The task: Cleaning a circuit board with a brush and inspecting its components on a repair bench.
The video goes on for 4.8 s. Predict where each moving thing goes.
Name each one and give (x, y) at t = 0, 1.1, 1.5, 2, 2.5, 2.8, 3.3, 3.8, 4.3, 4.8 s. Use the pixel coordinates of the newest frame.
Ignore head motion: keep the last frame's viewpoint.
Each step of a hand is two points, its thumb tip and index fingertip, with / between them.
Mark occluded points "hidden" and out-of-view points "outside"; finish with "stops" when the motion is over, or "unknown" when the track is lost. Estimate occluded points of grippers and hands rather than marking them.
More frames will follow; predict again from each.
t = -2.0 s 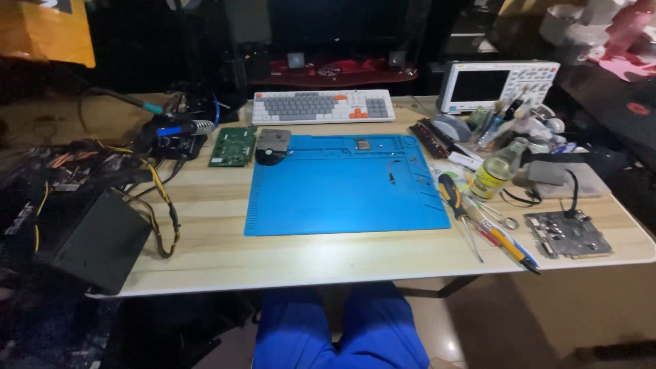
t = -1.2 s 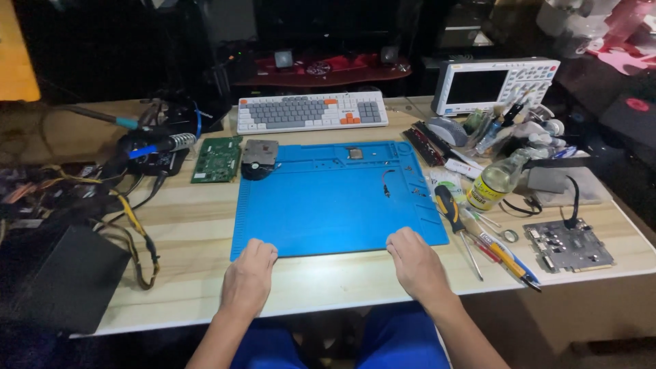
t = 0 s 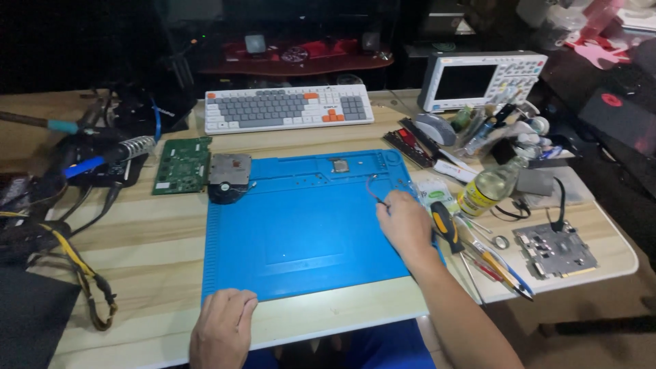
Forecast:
metal heatsink with black fan: (229, 177) (229, 177) (229, 177) (237, 175) (321, 245) (336, 262) (321, 228) (307, 153) stops
small red wire with black connector: (376, 197) (401, 176) stops
left hand: (252, 301)/(254, 295) (255, 302)/(253, 303) (255, 207)/(213, 180) (258, 191)/(212, 163) (326, 281)/(291, 222) (340, 304)/(312, 233) (324, 263)/(297, 205) (315, 168)/(289, 135) (219, 166)/(165, 159) (220, 167)/(158, 155)
right hand: (379, 205)/(388, 210) (363, 270)/(365, 274) (366, 271)/(365, 273) (368, 269)/(366, 272) (365, 272)/(367, 254) (361, 273)/(362, 263) (365, 271)/(366, 256) (370, 266)/(367, 259) stops

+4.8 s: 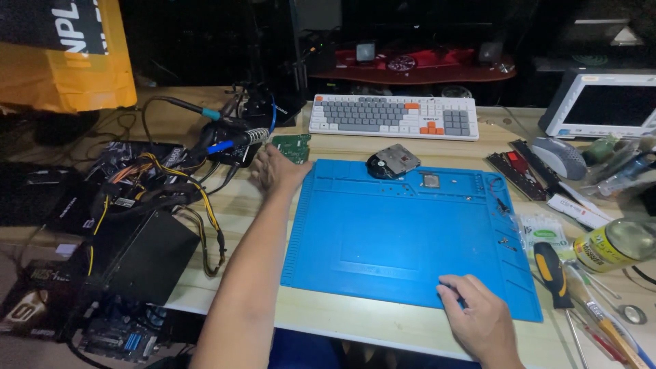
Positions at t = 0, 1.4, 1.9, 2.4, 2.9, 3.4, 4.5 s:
green graphics card: (290, 151) (400, 260) stops
thin black tie: hidden (374, 267) (387, 245) (379, 250) (374, 255) hidden (250, 363)
left hand: (314, 163)/(267, 145) (390, 299)/(385, 244) (357, 246)/(358, 232) (383, 267)/(377, 251) (381, 254)/(378, 257) (337, 269)/(334, 263) (244, 368)/outside
right hand: (441, 289)/(438, 283) (436, 252)/(425, 243) (436, 261)/(433, 251) stops

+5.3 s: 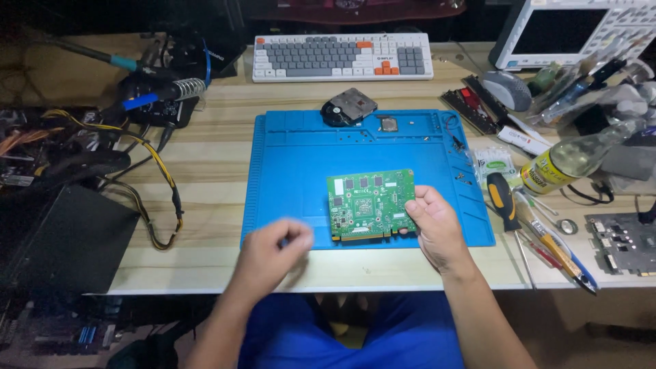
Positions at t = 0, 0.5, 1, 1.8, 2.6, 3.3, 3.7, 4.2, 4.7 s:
left hand: (311, 241)/(310, 237) (333, 207)/(335, 203) (343, 201)/(347, 190) (335, 207)/(322, 173) (335, 198)/(329, 173) (335, 199)/(328, 176) (335, 198)/(327, 175) (340, 199)/(337, 183) (339, 198)/(343, 185)
right hand: (407, 201)/(403, 192) (408, 202)/(404, 191) (408, 203)/(404, 189) (423, 203)/(426, 191) (417, 204)/(430, 199) (417, 202)/(425, 188) (417, 200)/(423, 184) (421, 203)/(427, 186) (557, 260)/(565, 245)

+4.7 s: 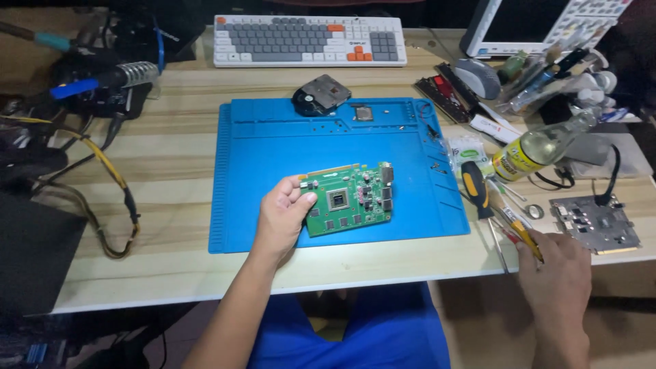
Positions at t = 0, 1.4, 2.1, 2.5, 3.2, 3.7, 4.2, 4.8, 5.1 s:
green graphics card: (346, 200) (343, 201) (342, 203) (343, 205) (339, 236) (331, 249) (334, 244) (331, 246) (338, 248)
yellow-handled paintbrush: (523, 234) (520, 214) (479, 271) (400, 231) (435, 273) (410, 318) (419, 274) (422, 273) (405, 307)
left hand: (313, 194)/(317, 180) (312, 195)/(316, 179) (318, 204)/(313, 175) (310, 206)/(308, 180) (317, 233)/(312, 204) (300, 231)/(314, 227) (306, 225)/(314, 218) (302, 230)/(308, 221) (310, 231)/(317, 221)
right hand: (525, 246)/(532, 231) (530, 226)/(526, 223) (463, 264)/(449, 253) (379, 221)/(381, 207) (420, 270)/(416, 244) (396, 315)/(392, 314) (408, 277)/(405, 256) (407, 275)/(406, 255) (395, 304)/(389, 305)

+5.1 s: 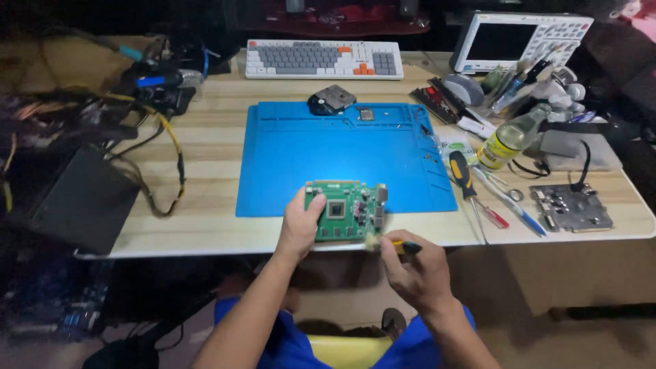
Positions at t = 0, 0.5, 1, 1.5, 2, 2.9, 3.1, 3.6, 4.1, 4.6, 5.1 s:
green graphics card: (343, 211) (343, 218) (335, 243) (342, 244) (347, 246) (349, 249) (350, 251) (351, 256) (355, 256) (352, 261) (365, 268)
yellow-handled paintbrush: (396, 246) (400, 238) (412, 294) (365, 313) (389, 305) (387, 278) (396, 282) (398, 284) (363, 302) (432, 288) (423, 270)
left hand: (321, 194)/(326, 191) (320, 200)/(326, 197) (308, 231)/(308, 220) (310, 238)/(313, 225) (316, 242)/(318, 227) (323, 248)/(333, 243) (323, 249)/(333, 244) (324, 251)/(332, 241) (325, 255)/(334, 248) (323, 258)/(332, 246) (346, 282)/(341, 256)
right hand: (387, 241)/(383, 246) (392, 240)/(389, 225) (401, 289)/(397, 276) (363, 324)/(350, 303) (380, 308)/(374, 289) (378, 276)/(371, 264) (384, 277)/(380, 266) (391, 282)/(384, 267) (354, 297)/(343, 283) (422, 280)/(417, 262) (407, 266)/(416, 250)

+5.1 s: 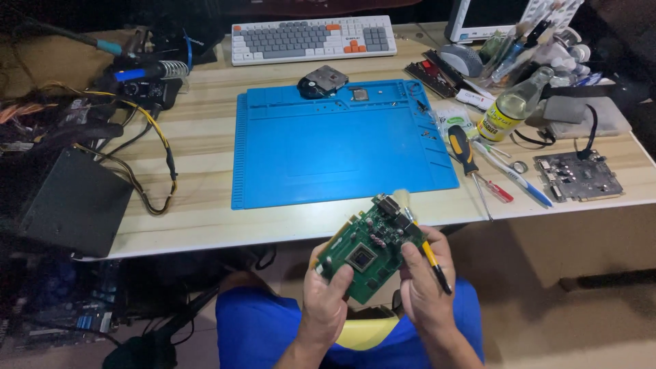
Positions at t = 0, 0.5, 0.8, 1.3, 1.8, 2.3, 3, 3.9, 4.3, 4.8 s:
green graphics card: (366, 251) (366, 257) (360, 243) (357, 258) (360, 247) (357, 268) (362, 276) (356, 269) (355, 258) (351, 237)
yellow-handled paintbrush: (425, 249) (430, 223) (373, 281) (376, 283) (399, 277) (379, 283) (427, 270) (435, 244) (422, 264) (423, 296)
left hand: (347, 267)/(340, 241) (355, 254)/(358, 236) (351, 256)/(353, 239) (350, 262)/(349, 238) (350, 262)/(355, 249) (349, 268)/(352, 254) (350, 271)/(352, 253) (344, 263)/(345, 245) (344, 252)/(345, 235) (317, 232)/(315, 223)
right hand: (409, 246)/(417, 230) (417, 218)/(419, 194) (364, 270)/(352, 257) (370, 278)/(360, 257) (380, 278)/(373, 266) (372, 286)/(362, 272) (407, 268)/(401, 261) (420, 239)/(418, 228) (407, 259)/(402, 247) (410, 283)/(398, 281)

